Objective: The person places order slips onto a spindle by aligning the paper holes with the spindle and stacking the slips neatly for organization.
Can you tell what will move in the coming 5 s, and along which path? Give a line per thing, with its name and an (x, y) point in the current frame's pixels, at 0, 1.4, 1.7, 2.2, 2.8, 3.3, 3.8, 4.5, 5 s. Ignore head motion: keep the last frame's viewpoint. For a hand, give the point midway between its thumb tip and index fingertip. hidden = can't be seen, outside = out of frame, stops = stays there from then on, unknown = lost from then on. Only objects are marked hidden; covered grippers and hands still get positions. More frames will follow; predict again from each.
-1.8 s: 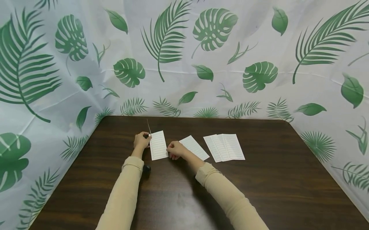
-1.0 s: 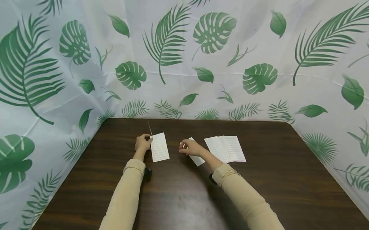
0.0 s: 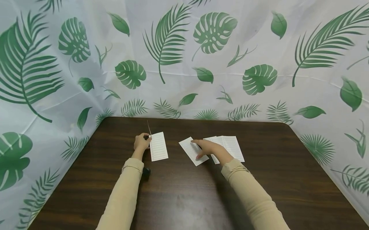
white lined order slip: (193, 151) (193, 150) (194, 151) (194, 147) (196, 144) (195, 144) (192, 144) (189, 143) (187, 141)
left hand: (156, 135) (156, 135) (156, 135) (156, 135) (154, 134) (154, 134) (152, 135) (151, 135) (170, 138)
right hand: (200, 149) (201, 151) (199, 150) (200, 142) (206, 145) (206, 143) (202, 143) (200, 143) (196, 141)

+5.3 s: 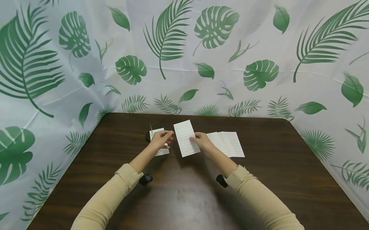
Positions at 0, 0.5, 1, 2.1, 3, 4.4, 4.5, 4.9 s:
white lined order slip: (186, 138) (183, 137) (177, 132) (161, 119) (155, 122) (155, 124) (155, 124) (156, 129)
left hand: (179, 132) (182, 132) (177, 126) (157, 111) (154, 113) (153, 115) (154, 115) (155, 119)
right hand: (196, 138) (193, 138) (192, 142) (175, 128) (169, 130) (169, 134) (169, 134) (169, 138)

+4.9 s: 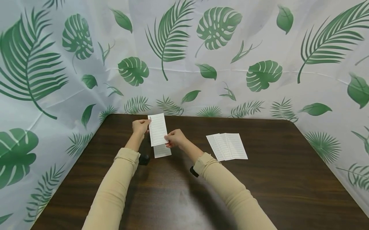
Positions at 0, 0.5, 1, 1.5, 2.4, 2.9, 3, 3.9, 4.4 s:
white lined order slip: (158, 130) (159, 133) (160, 138) (161, 142) stops
left hand: (157, 120) (158, 124) (158, 129) (158, 133) stops
right hand: (171, 139) (172, 143) (175, 147) (176, 151) (177, 153) (178, 154) (178, 155) (184, 150) (194, 148)

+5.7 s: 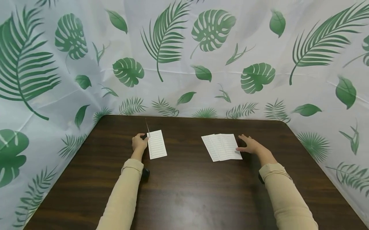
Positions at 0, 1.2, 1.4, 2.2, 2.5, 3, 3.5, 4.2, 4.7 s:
white lined order slip: (231, 146) (230, 146) (231, 146) (231, 141) (231, 139) (233, 138) (231, 134) (223, 134) (212, 137)
right hand: (242, 144) (241, 147) (241, 147) (242, 141) (245, 143) (244, 143) (243, 138) (233, 137) (223, 139)

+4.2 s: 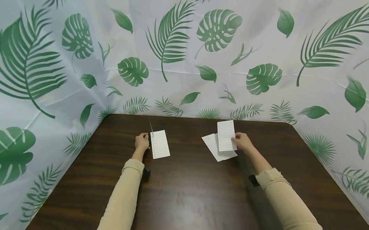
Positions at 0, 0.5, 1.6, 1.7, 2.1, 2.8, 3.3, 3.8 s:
white lined order slip: (227, 135) (216, 138) (195, 138) (193, 138) (189, 141) (182, 135) (168, 129) (161, 125)
left hand: (154, 134) (153, 135) (175, 132) (179, 132) (187, 132) (179, 128) (166, 121) (160, 116)
right hand: (237, 139) (227, 141) (206, 141) (204, 141) (200, 142) (196, 144) (181, 143) (175, 138)

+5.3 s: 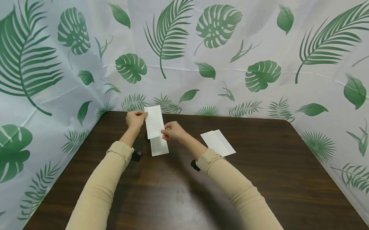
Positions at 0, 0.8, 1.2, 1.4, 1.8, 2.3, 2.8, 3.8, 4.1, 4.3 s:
white lined order slip: (155, 122) (156, 122) (156, 122) (156, 122) (156, 123) (157, 128) (157, 134) (158, 142) stops
left hand: (153, 113) (155, 113) (155, 113) (154, 114) (154, 114) (155, 119) (156, 124) (157, 132) stops
right hand: (168, 133) (169, 133) (170, 133) (170, 134) (170, 136) (170, 139) (170, 145) (173, 154) stops

